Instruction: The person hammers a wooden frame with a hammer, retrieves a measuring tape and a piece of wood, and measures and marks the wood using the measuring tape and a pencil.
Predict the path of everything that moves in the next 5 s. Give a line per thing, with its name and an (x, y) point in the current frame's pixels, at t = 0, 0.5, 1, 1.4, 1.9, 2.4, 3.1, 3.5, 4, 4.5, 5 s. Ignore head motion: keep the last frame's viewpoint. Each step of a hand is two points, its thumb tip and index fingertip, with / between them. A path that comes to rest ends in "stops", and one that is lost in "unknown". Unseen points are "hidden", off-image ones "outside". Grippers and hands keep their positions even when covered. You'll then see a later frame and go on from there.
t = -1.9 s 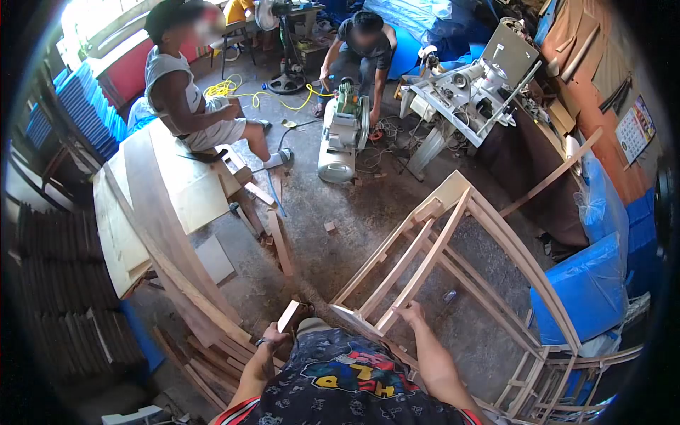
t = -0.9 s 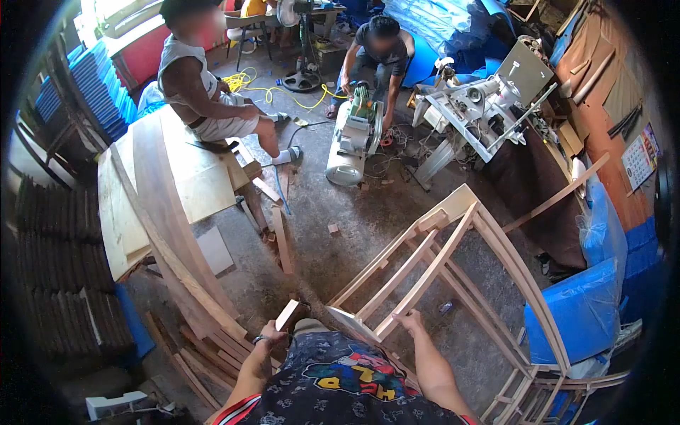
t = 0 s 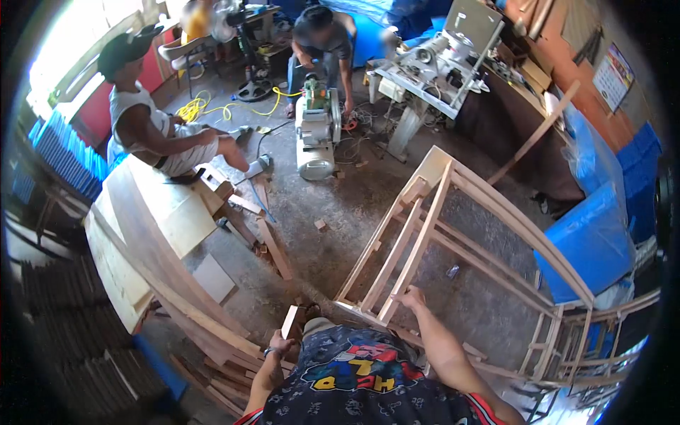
short wooden block: (289, 322) (287, 320) (290, 325) (292, 323) (288, 313) (268, 293) (320, 315) (388, 372) (435, 391) (470, 382) (503, 390)
left hand: (294, 341)/(284, 333) (292, 341)/(283, 332) (295, 344)/(286, 336) (296, 341)/(286, 335) (290, 331)/(281, 325) (267, 311)/(260, 303) (314, 336)/(310, 323) (379, 387)/(377, 371) (416, 397)/(419, 383) (463, 385)/(470, 376) (497, 395)/(493, 391)
right hand: (392, 297)/(402, 292) (393, 297)/(404, 291) (393, 296)/(403, 292) (394, 297)/(405, 291) (387, 297)/(394, 302) (376, 288)/(384, 294) (423, 361)/(420, 360) (413, 423)/outside (457, 404)/(456, 394) (482, 389)/(479, 386) (509, 398)/(508, 397)

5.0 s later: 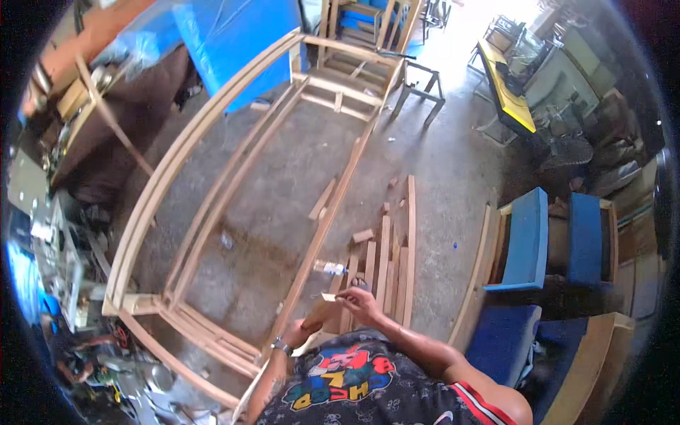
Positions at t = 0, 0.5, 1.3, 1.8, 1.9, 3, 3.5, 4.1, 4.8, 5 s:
short wooden block: (320, 313) (395, 259) (328, 396) outside outside outside outside hidden hidden hidden
left hand: (322, 328)/(319, 323) (388, 274)/(383, 266) (344, 399)/(336, 399) outside outside outside outside unknown
right hand: (339, 299)/(338, 296) (414, 243)/(407, 234) (300, 377)/(303, 372) outside outside outside (147, 424)/(146, 420) (101, 419)/(100, 417) unknown

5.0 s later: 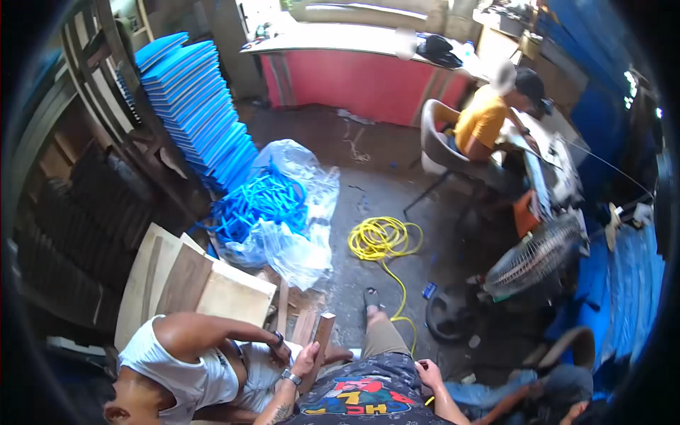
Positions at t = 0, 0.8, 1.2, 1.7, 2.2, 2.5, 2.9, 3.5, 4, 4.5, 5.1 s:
short wooden block: (318, 346) (313, 137) (351, 50) (367, 38) (395, 19) (401, 24) (404, 25) (405, 23) (401, 22) (398, 26) (391, 34)
yellow and black tape measure: hidden hidden hidden hidden (447, 62) (447, 62) (447, 62) (449, 57) (456, 44) (420, 52) (379, 79)
left hand: (316, 343)/(323, 348) (312, 138)/(317, 139) (350, 47)/(351, 52) (367, 35)/(367, 40) (396, 20)/(392, 19) (402, 24)/(399, 21) (404, 26)/(402, 23) (404, 24)/(403, 21) (401, 22)/(398, 20) (415, 15)/(414, 16) (393, 37)/(392, 40)
right hand: (414, 362)/(416, 361) (409, 160)/(411, 171) (391, 89)/(390, 97) (406, 66)/(403, 71) (422, 53)/(420, 55) (443, 7)/(443, 8) outside (445, 28)/(450, 30) (443, 20)/(449, 20) (430, 16)/(429, 18) (392, 31)/(389, 37)

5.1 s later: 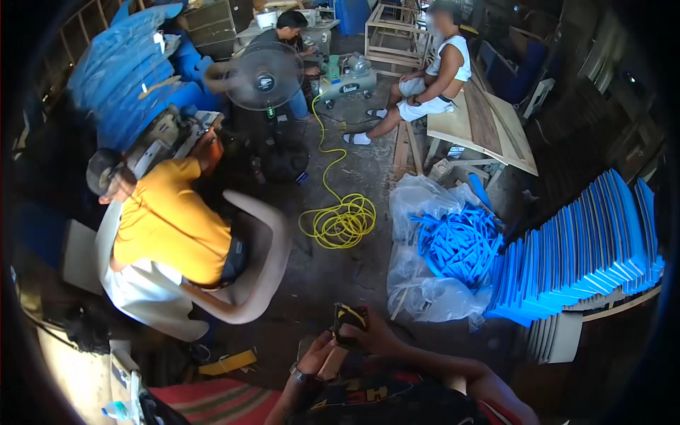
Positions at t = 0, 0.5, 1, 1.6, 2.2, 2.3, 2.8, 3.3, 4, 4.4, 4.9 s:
short wooden block: (334, 361) (327, 184) (355, 81) (389, 28) (367, 5) (365, 1) (376, 1) (410, 3) (433, 7) (449, 7) (444, 5)
yellow and black tape measure: (350, 322) (351, 222) (361, 145) (407, 75) (394, 33) (392, 28) (393, 35) (422, 33) (444, 31) (465, 32) (469, 29)
left hand: (332, 339)/(337, 330) (339, 164)/(341, 172) (362, 72)/(365, 82) (390, 24)/(391, 30) (369, 2)/(372, 4) outside (381, 0)/(383, 3) (413, 3)/(415, 4) (434, 6)/(434, 8) (449, 6)/(449, 8) (441, 4)/(443, 5)
right hand: (345, 326)/(354, 309) (351, 140)/(351, 138) (365, 61)/(362, 65) (392, 20)/(392, 24) (378, 2)/(376, 6) (380, 1)/(378, 4) outside/(385, 4) (413, 2)/(416, 5) (444, 7)/(441, 8) (461, 9)/(459, 11) (462, 10)/(459, 11)

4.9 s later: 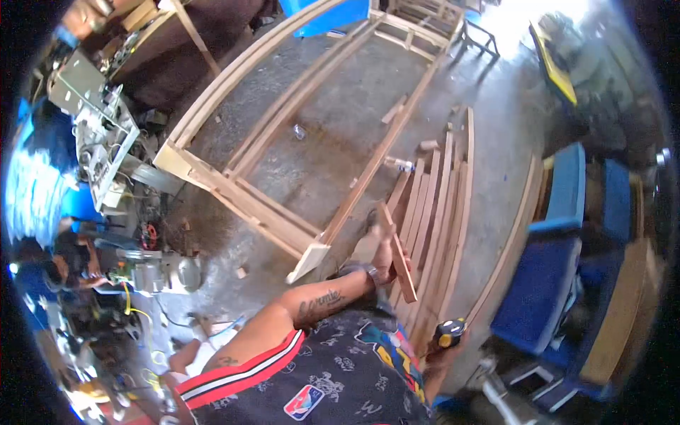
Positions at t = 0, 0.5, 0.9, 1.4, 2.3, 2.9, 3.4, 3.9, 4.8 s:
short wooden block: (396, 253) (258, 87) (338, 61) (516, 76) (500, 18) outside outside (511, 17) (526, 61)
yellow and black tape measure: (448, 333) (494, 140) (501, 121) (553, 113) (500, 20) outside outside (496, 19) (512, 85)
orange pencil: hidden hidden (507, 113) (557, 108) hidden hidden hidden hidden hidden
left hand: (393, 227)/(402, 242) (232, 88)/(246, 83) (319, 58)/(333, 55) (520, 72)/(518, 79) (498, 13)/(493, 16) outside/(478, 2) outside/(486, 1) (504, 20)/(501, 23) (514, 87)/(510, 87)
right hand: (466, 334)/(449, 329) (486, 122)/(484, 129) (507, 116)/(502, 118) (556, 108)/(552, 109) (501, 18)/(499, 21) outside outside (499, 9)/(495, 10) (526, 53)/(515, 62)

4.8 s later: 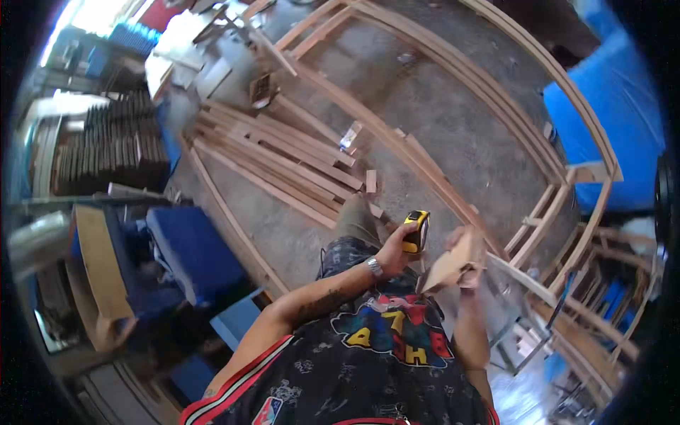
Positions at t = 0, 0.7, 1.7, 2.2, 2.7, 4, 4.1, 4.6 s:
short wooden block: (455, 262) (388, 239) (352, 70) (395, 98) hidden (386, 146) stops
yellow and black tape measure: (414, 231) (338, 252) (289, 38) (327, 47) (339, 56) (319, 49) (321, 50) (315, 49)
left hand: (404, 225)/(413, 228) (342, 241)/(348, 236) (293, 39)/(293, 39) (331, 50)/(330, 49) (343, 57)/(342, 57) (322, 54)/(322, 53) (323, 55)/(323, 55) (319, 53)/(318, 53)
right hand: (472, 261)/(456, 232) (361, 213)/(357, 217) (349, 54)/(349, 64) (398, 89)/(398, 100) (385, 113)/(389, 113) (345, 64)/(349, 64) (345, 65)/(349, 64) (335, 61)/(338, 60)

